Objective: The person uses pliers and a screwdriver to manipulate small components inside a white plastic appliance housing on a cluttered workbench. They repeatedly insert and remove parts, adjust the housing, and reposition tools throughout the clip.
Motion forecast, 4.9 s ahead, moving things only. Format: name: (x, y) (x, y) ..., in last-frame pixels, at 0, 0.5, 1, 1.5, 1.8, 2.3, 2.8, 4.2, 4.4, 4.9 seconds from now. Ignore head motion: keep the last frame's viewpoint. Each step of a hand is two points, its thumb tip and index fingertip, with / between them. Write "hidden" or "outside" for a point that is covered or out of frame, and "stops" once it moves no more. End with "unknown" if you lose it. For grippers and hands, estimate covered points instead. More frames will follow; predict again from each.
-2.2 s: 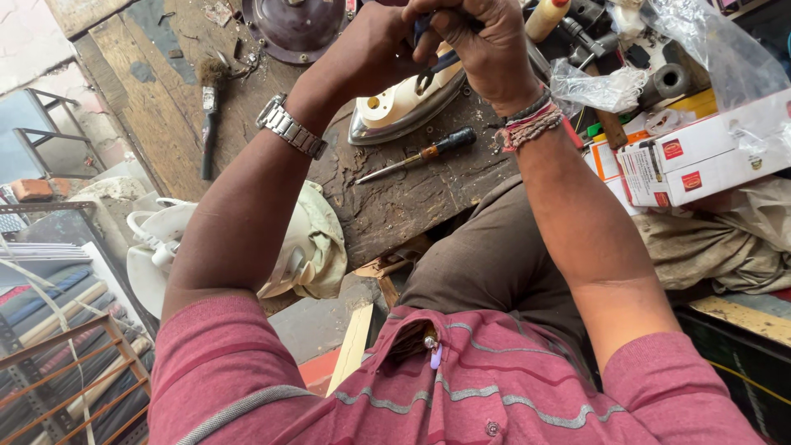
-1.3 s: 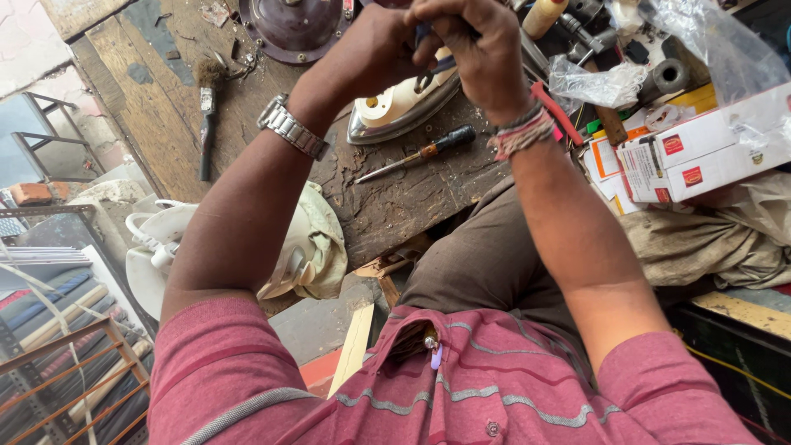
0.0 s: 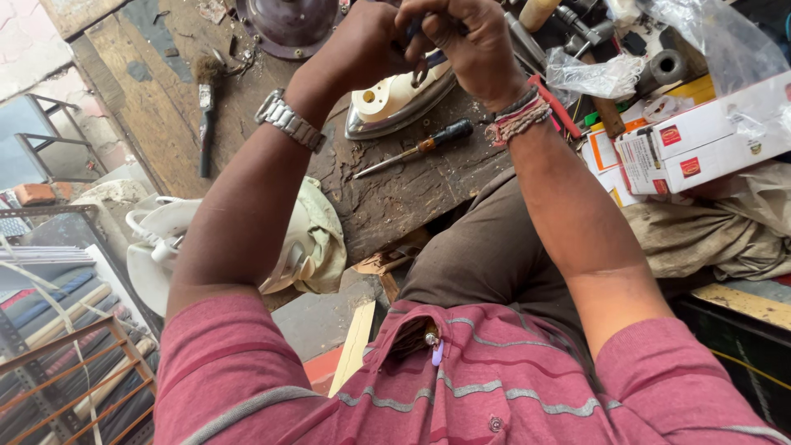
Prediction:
blue-handled long-nose pliers: (424, 54) (425, 52) (416, 48) (427, 34) (445, 47) (435, 53) (428, 56) hidden (450, 47) (439, 34)
left hand: (427, 60)/(416, 41) (406, 63)/(405, 28) (398, 67)/(402, 52) (397, 70)/(400, 42) (422, 72)/(442, 44) (422, 68)/(424, 50) (409, 71)/(422, 34) (411, 69)/(421, 35) (408, 69)/(419, 36) (415, 71)/(421, 30)
right hand: (421, 26)/(407, 27) (438, 5)/(415, 13) outside outside outside (465, 1)/(441, 7) (439, 3)/(433, 20) unknown

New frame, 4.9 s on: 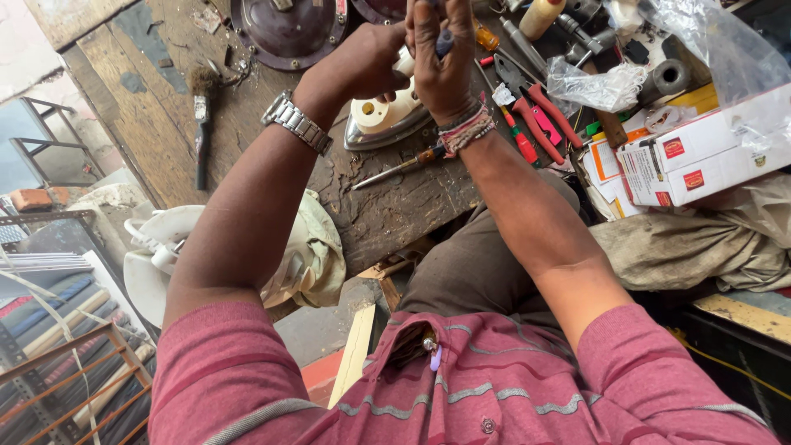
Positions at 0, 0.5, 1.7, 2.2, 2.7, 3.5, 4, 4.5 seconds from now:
blue-handled long-nose pliers: (436, 44) (454, 29) (454, 66) (444, 62) (456, 33) (451, 74) (450, 64) (454, 118)
right hand: (417, 6)/(415, 5) outside (484, 26)/outside (418, 32)/(436, 18) (465, 9)/(465, 8) (475, 40)/(478, 1) (447, 32)/outside unknown

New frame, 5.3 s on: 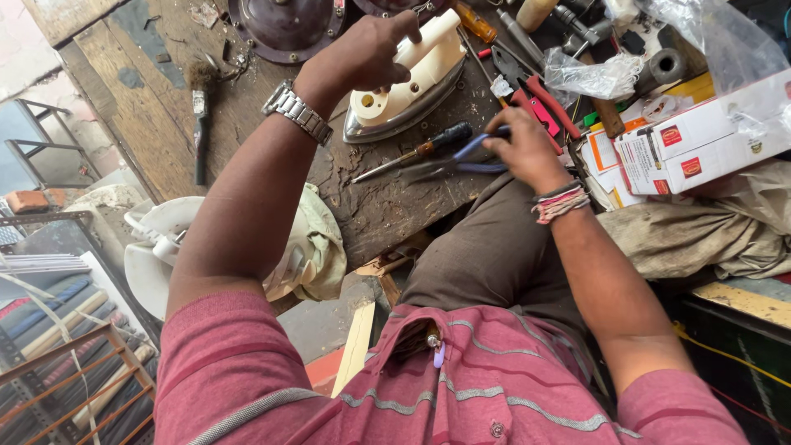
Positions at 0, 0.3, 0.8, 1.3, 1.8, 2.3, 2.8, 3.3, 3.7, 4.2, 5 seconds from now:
blue-handled long-nose pliers: (457, 162) (435, 179) stops
right hand: (481, 146)/(489, 130) (439, 108)/(443, 99) (413, 95)/(415, 89) stops

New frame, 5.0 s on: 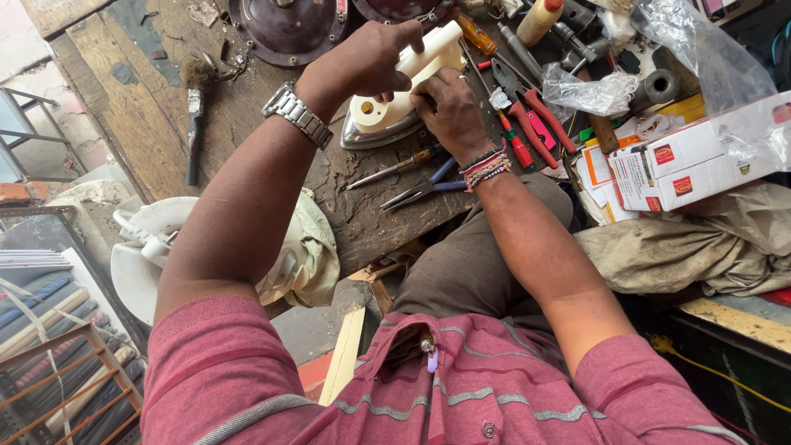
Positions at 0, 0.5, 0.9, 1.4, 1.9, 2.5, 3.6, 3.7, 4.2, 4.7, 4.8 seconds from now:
blue-handled long-nose pliers: (435, 184) (435, 184) (435, 184) (435, 184) (435, 184) (435, 184) (458, 146) (456, 132) (458, 66) (452, 59) (445, 59)
left hand: (407, 83)/(418, 48) (408, 83)/(418, 47) (410, 83)/(418, 47) (407, 82)/(418, 48) (407, 81)/(417, 47) (411, 83)/(419, 48) (441, 113)/(443, 94) (445, 128)/(451, 112) (456, 68)/(454, 65) (449, 61)/(449, 60) (444, 57)/(438, 53)
right hand: (413, 98)/(419, 93) (411, 97)/(418, 92) (418, 94)/(418, 88) (417, 103)/(415, 94) (422, 106)/(415, 95) (434, 135)/(442, 121) (474, 149)/(468, 134) (473, 115)/(469, 101) (511, 36)/outside (451, 21)/(454, 23) (451, 23)/(451, 31)

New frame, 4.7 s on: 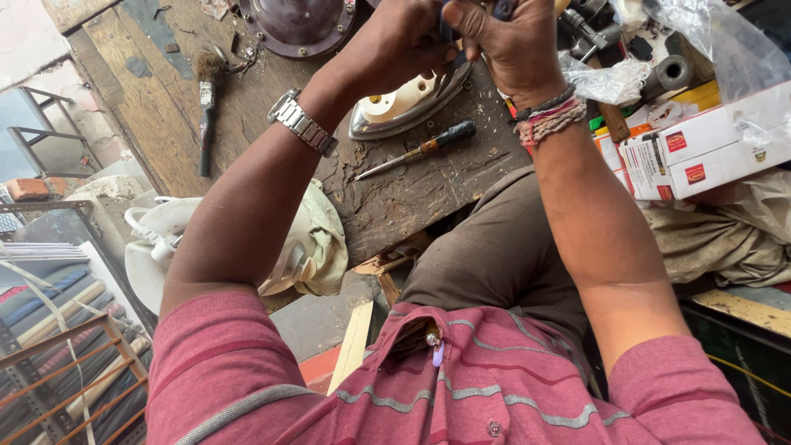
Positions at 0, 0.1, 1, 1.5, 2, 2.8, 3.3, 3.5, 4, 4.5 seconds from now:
blue-handled long-nose pliers: (455, 47) (448, 48) (440, 54) (437, 52) (436, 118) (436, 189) stops
left hand: (453, 50)/(453, 49) (448, 46)/(442, 42) (445, 43)/(440, 27) (414, 64)/(411, 39) (387, 77)/(394, 69) (388, 68)/(395, 59) stops
right hand: (454, 7)/(457, 10) (454, 10)/(454, 18) (442, 21)/(429, 3) (434, 7)/outside unknown

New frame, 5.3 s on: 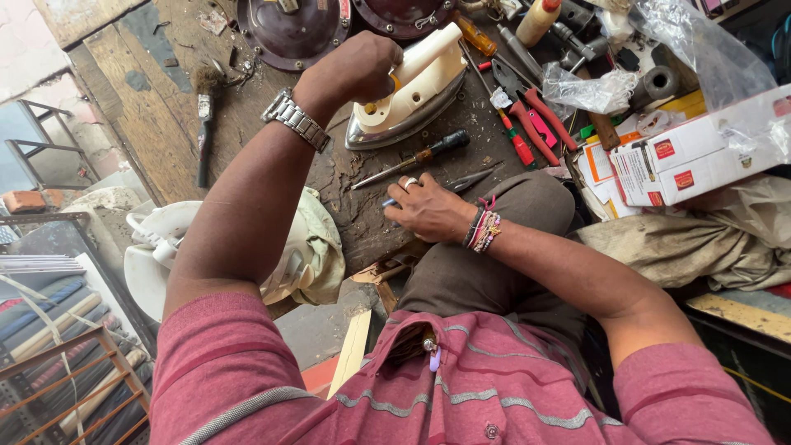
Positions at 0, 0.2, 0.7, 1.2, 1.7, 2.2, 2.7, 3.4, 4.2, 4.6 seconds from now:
blue-handled long-nose pliers: (440, 190) (464, 173) (452, 66) (441, 68) (437, 74) (443, 77) (443, 75) (428, 66) (436, 149) (439, 180)
left hand: (384, 80)/(391, 69) (384, 77)/(393, 66) (433, 94)/(446, 70) (425, 92)/(428, 69) (418, 93)/(425, 68) (420, 95)/(434, 72) (422, 94)/(432, 71) (419, 85)/(416, 67) (410, 88)/(422, 72) (411, 76)/(427, 50)
right hand: (403, 217)/(396, 208) (419, 178)/(404, 176) (468, 15)/(475, 12) (448, 32)/(451, 25) (433, 48)/(438, 42) (441, 60)/(451, 50) (441, 55)/(448, 46) (420, 37)/(425, 23) unknown

